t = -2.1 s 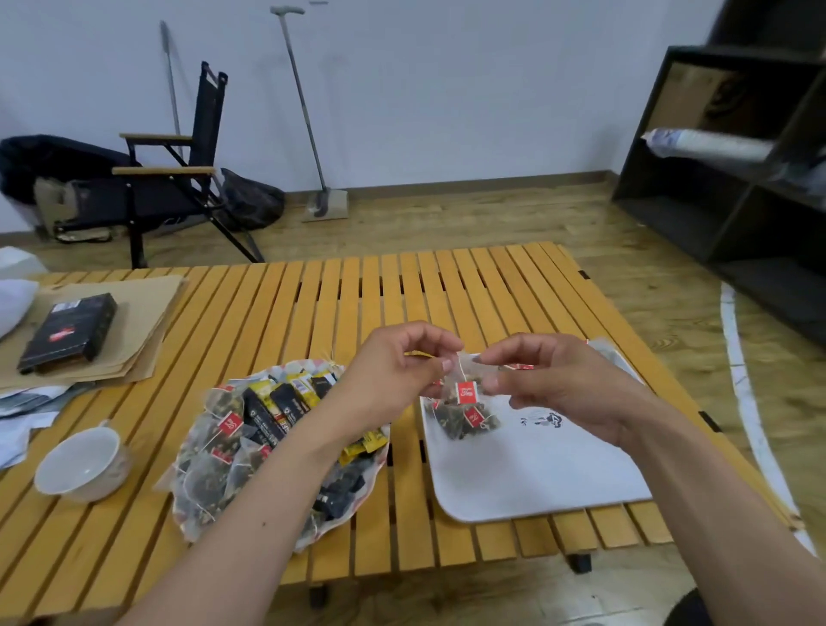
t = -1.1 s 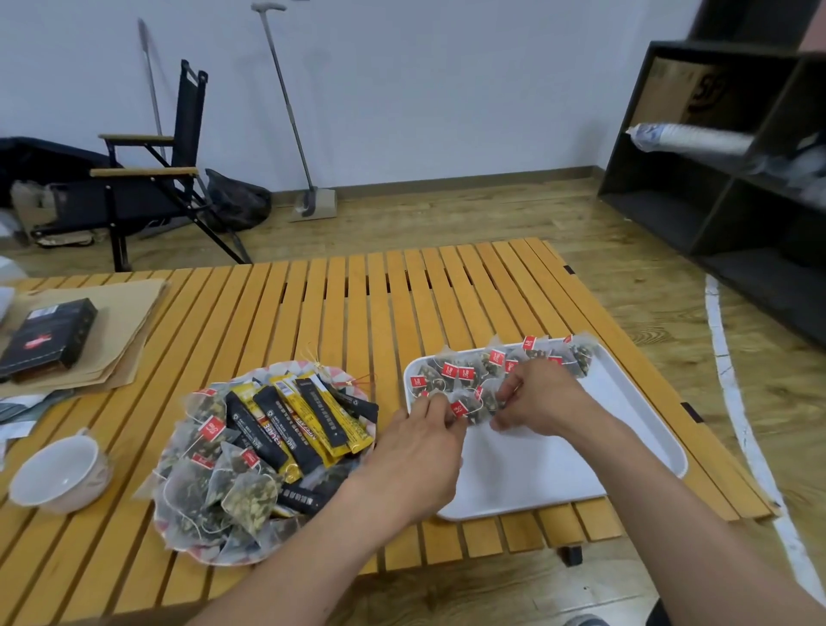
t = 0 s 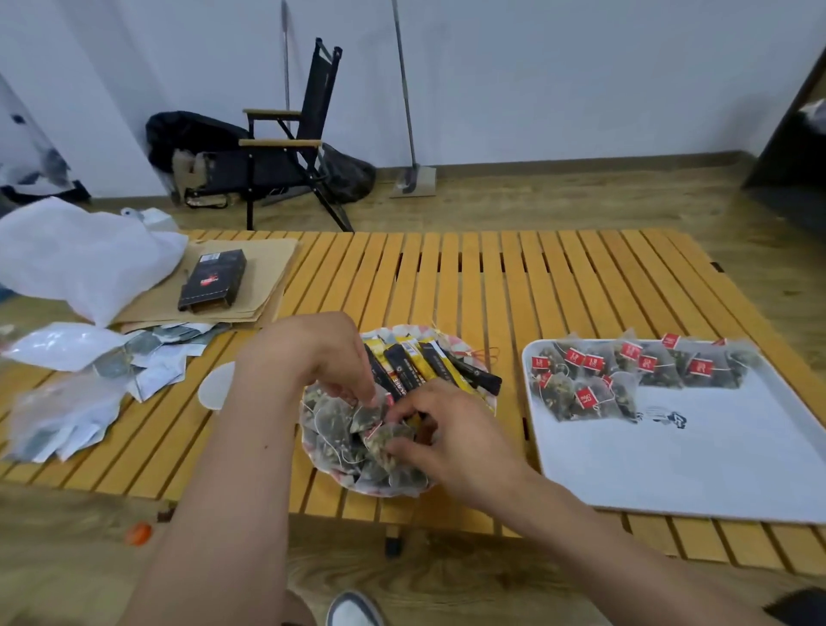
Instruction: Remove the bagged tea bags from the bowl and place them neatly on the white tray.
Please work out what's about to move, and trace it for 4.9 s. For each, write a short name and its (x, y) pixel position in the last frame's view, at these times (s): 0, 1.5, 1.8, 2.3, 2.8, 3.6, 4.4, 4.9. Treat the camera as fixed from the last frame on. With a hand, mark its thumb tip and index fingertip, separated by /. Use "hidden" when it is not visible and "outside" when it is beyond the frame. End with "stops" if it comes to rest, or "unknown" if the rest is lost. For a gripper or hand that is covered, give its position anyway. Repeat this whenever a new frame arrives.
pyramid tea bag with red tag: (390, 443) (652, 397) (665, 405) (659, 409) (655, 408) (648, 406) stops
pyramid tea bag with red tag: (368, 416) (596, 452) (592, 452) (590, 453) (594, 452) (728, 402) (694, 417) (685, 408)
left hand: (374, 408)/(368, 394) (608, 414)/(612, 412) (609, 431)/(607, 416) (604, 430)/(598, 429) (596, 419)/(603, 422) (600, 439)/(613, 422) stops
right hand: (380, 441)/(383, 417) (674, 400)/(668, 383) (678, 414)/(685, 396) (668, 432)/(684, 403) (652, 456)/(651, 417) (736, 417)/(749, 400) (716, 415)/(707, 408) (695, 439)/(704, 405)

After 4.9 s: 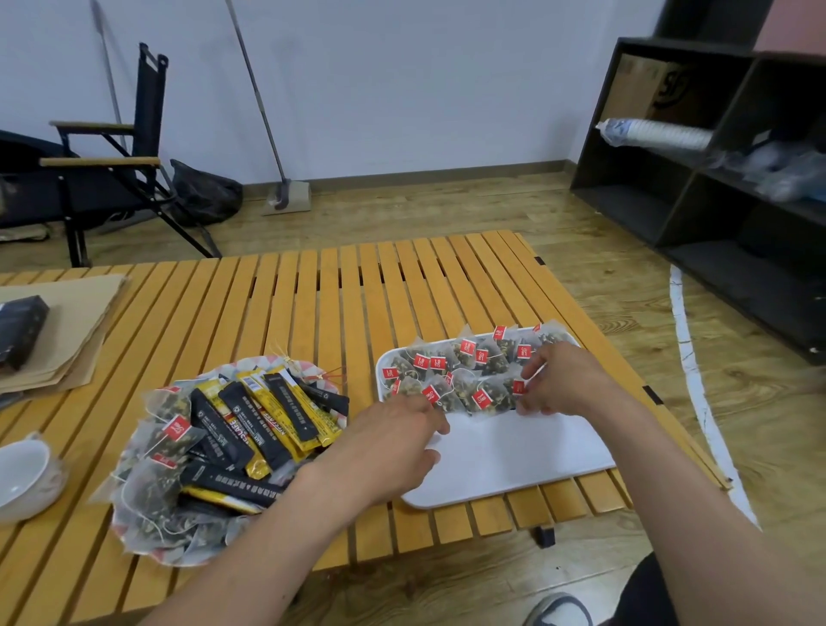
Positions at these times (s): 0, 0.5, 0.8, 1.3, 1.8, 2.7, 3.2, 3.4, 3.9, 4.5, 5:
pyramid tea bag with red tag: hidden hidden hidden (239, 525) (255, 446) (512, 438) (551, 393) (532, 386) stops
pyramid tea bag with red tag: (170, 436) (170, 436) (170, 436) (166, 440) (170, 415) (446, 461) (450, 461) (454, 462) (453, 452) (454, 462) (463, 445)
left hand: (441, 443)/(452, 413) (439, 447)/(451, 418) (367, 393)/(365, 377) (163, 488)/(153, 422) (161, 408)/(167, 406) (452, 453)/(457, 420) (450, 447)/(464, 421) (454, 449)/(470, 418) (443, 442)/(469, 415) (445, 437)/(460, 419) (459, 427)/(466, 412)
right hand: (522, 416)/(526, 385) (497, 409)/(520, 399) (449, 383)/(467, 375) (211, 556)/(203, 508) (271, 434)/(266, 432) (542, 445)/(506, 419) (561, 384)/(561, 387) (542, 382)/(543, 361) (533, 398)/(552, 372) (533, 375)/(539, 380) (559, 370)/(570, 374)

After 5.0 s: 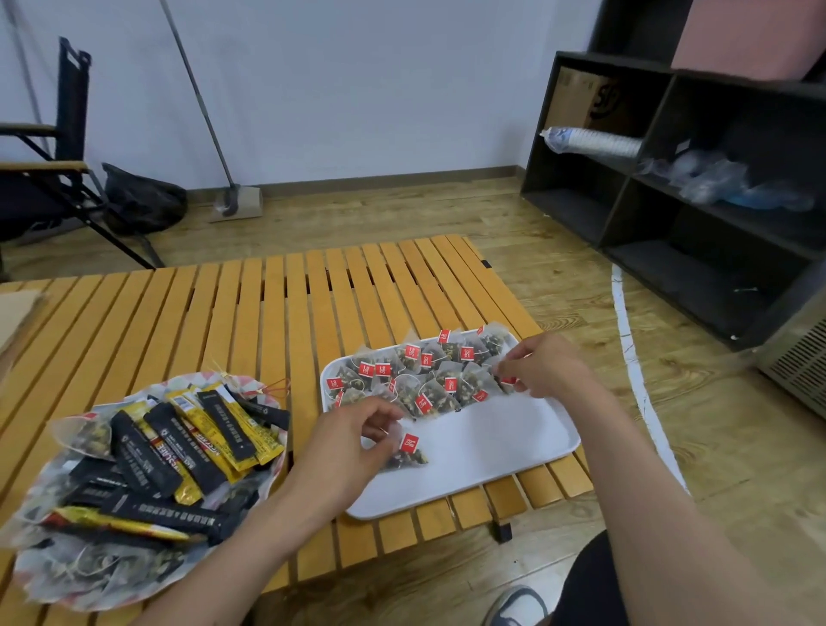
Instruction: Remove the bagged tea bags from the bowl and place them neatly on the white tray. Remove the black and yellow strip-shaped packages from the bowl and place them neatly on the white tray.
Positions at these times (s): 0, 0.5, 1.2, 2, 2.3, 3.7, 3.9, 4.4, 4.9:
pyramid tea bag with red tag: (403, 452) (402, 451) (464, 393) (508, 379) (503, 374) (513, 371) stops
bunch of black and yellow stick packets: (182, 443) (182, 443) (182, 443) (182, 443) (182, 443) (183, 444) (184, 441) (175, 434) (199, 389)
left hand: (401, 434)/(406, 418) (397, 459)/(393, 433) (408, 442)/(409, 425) (413, 451)/(406, 408) (422, 449)/(409, 408) (114, 516)/(167, 428) (128, 498)/(165, 419) (137, 469)/(138, 424) (103, 380)/(87, 367)
right hand: (499, 370)/(509, 374) (505, 331)/(504, 380) (457, 393)/(465, 393) (507, 417)/(510, 398) (503, 420)/(509, 404) (169, 457)/(226, 407) (171, 465)/(215, 405) (135, 492)/(179, 409) (175, 416)/(189, 383)

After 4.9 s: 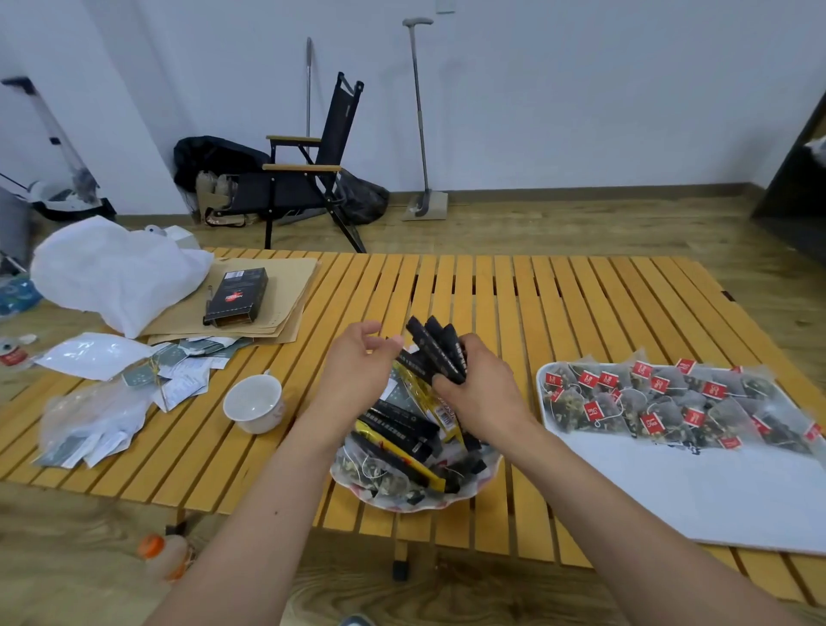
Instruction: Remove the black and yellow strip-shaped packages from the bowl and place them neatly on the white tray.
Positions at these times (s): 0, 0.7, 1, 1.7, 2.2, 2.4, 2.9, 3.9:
bunch of black and yellow stick packets: (443, 359) (545, 375) (594, 369) (620, 365) (603, 377) (583, 384) (573, 403) (556, 407)
black stick packet: hidden hidden hidden (644, 333) (630, 345) (640, 358) (659, 396) (627, 445)
left hand: (399, 334)/(381, 321) (557, 355)/(561, 369) (584, 346)/(623, 353) (620, 349)/(631, 347) (615, 349)/(614, 355) (592, 345)/(593, 345) (594, 365)/(598, 369) (582, 370)/(575, 367)
right hand: (435, 376)/(447, 352) (537, 392)/(543, 364) (595, 368)/(611, 345) (649, 346)/(615, 346) (633, 358)/(610, 355) (646, 368)/(626, 343) (680, 424)/(674, 394) (640, 468)/(616, 440)

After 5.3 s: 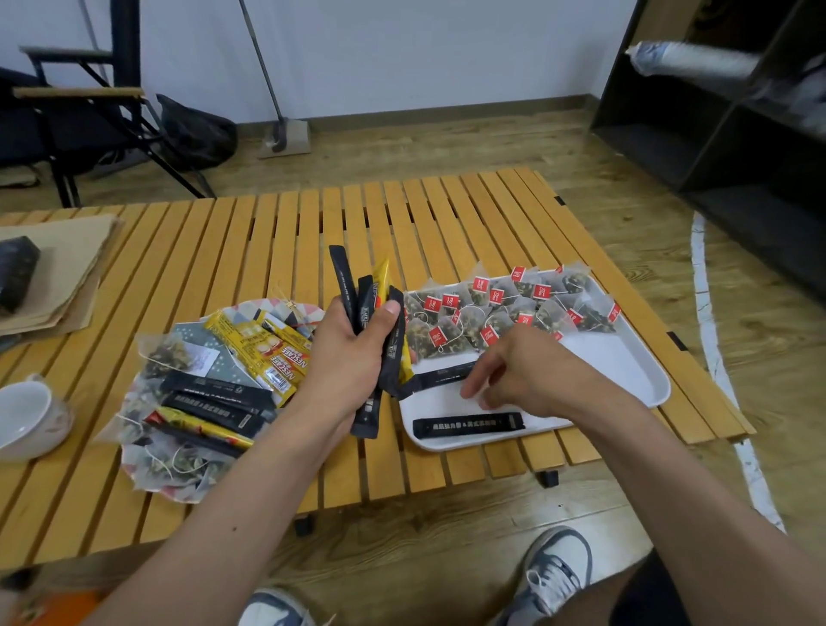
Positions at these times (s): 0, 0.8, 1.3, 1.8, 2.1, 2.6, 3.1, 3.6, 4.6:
bunch of black and yellow stick packets: (374, 338) (386, 345) (394, 344) (375, 320) (377, 324) (361, 322) (361, 322) (366, 331) (389, 339)
black stick packet: (469, 425) (469, 425) (469, 425) (469, 425) (469, 425) (469, 425) (440, 388) (443, 375) (458, 372)
black stick packet: (441, 377) (487, 316) (497, 311) (479, 299) (524, 293) (451, 407) (440, 374) (443, 359) (465, 354)
yellow Nescafe stick packet: hidden hidden hidden hidden (407, 320) (387, 310) (387, 309) (395, 312) (484, 334)
yellow Nescafe stick packet: hidden hidden hidden hidden hidden hidden hidden (379, 287) (422, 298)
left hand: (390, 298)/(386, 300) (405, 298)/(416, 314) (450, 326)/(425, 315) (430, 312)/(393, 283) (429, 303)/(399, 290) (402, 291)/(387, 290) (403, 289)/(387, 289) (400, 297)/(397, 292) (445, 343)/(427, 327)
right hand: (480, 401)/(465, 390) (495, 322)/(496, 277) (492, 325)/(495, 299) (509, 294)/(494, 287) (506, 292)/(501, 287) (446, 404)/(445, 384) (448, 378)/(432, 366) (463, 366)/(460, 352) (498, 333)/(500, 320)

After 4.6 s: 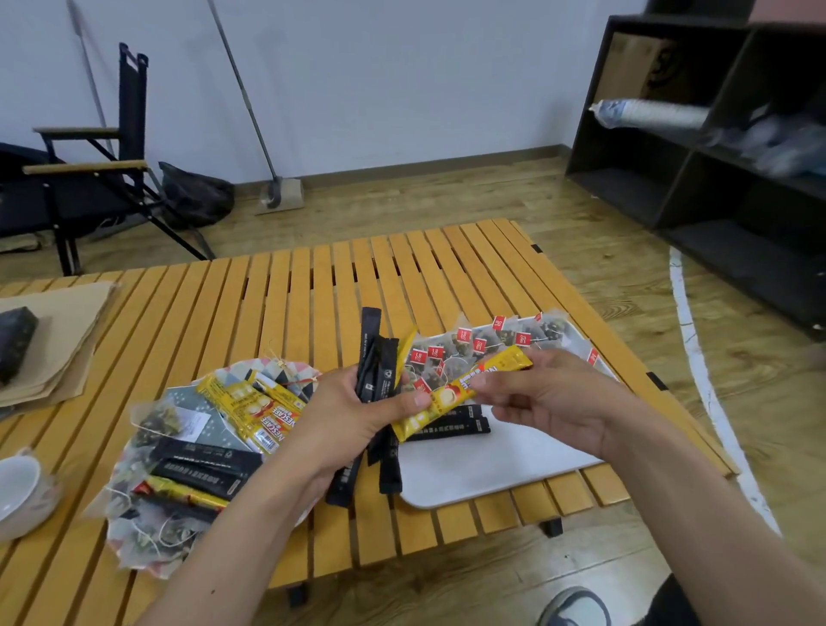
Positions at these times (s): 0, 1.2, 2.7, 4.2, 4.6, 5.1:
bunch of black and yellow stick packets: (374, 398) (359, 398) (353, 391) (376, 409) (378, 406) (374, 392)
yellow Nescafe stick packet: (462, 391) (458, 474) (474, 472) stops
black stick packet: (388, 432) (383, 432) (445, 385) (443, 417) stops
yellow Nescafe stick packet: (404, 356) (370, 353) (382, 352) (445, 394) (448, 383) (477, 407)
left hand: (427, 400)/(411, 383) (384, 372)/(390, 369) (404, 375)/(385, 374) (419, 400)/(422, 402) (421, 392)/(425, 391) (411, 369)/(395, 395)
right hand: (477, 387)/(480, 373) (455, 471)/(453, 462) (481, 368)/(483, 386) (482, 376)/(482, 353) (476, 368)/(477, 357) (475, 395)/(465, 394)

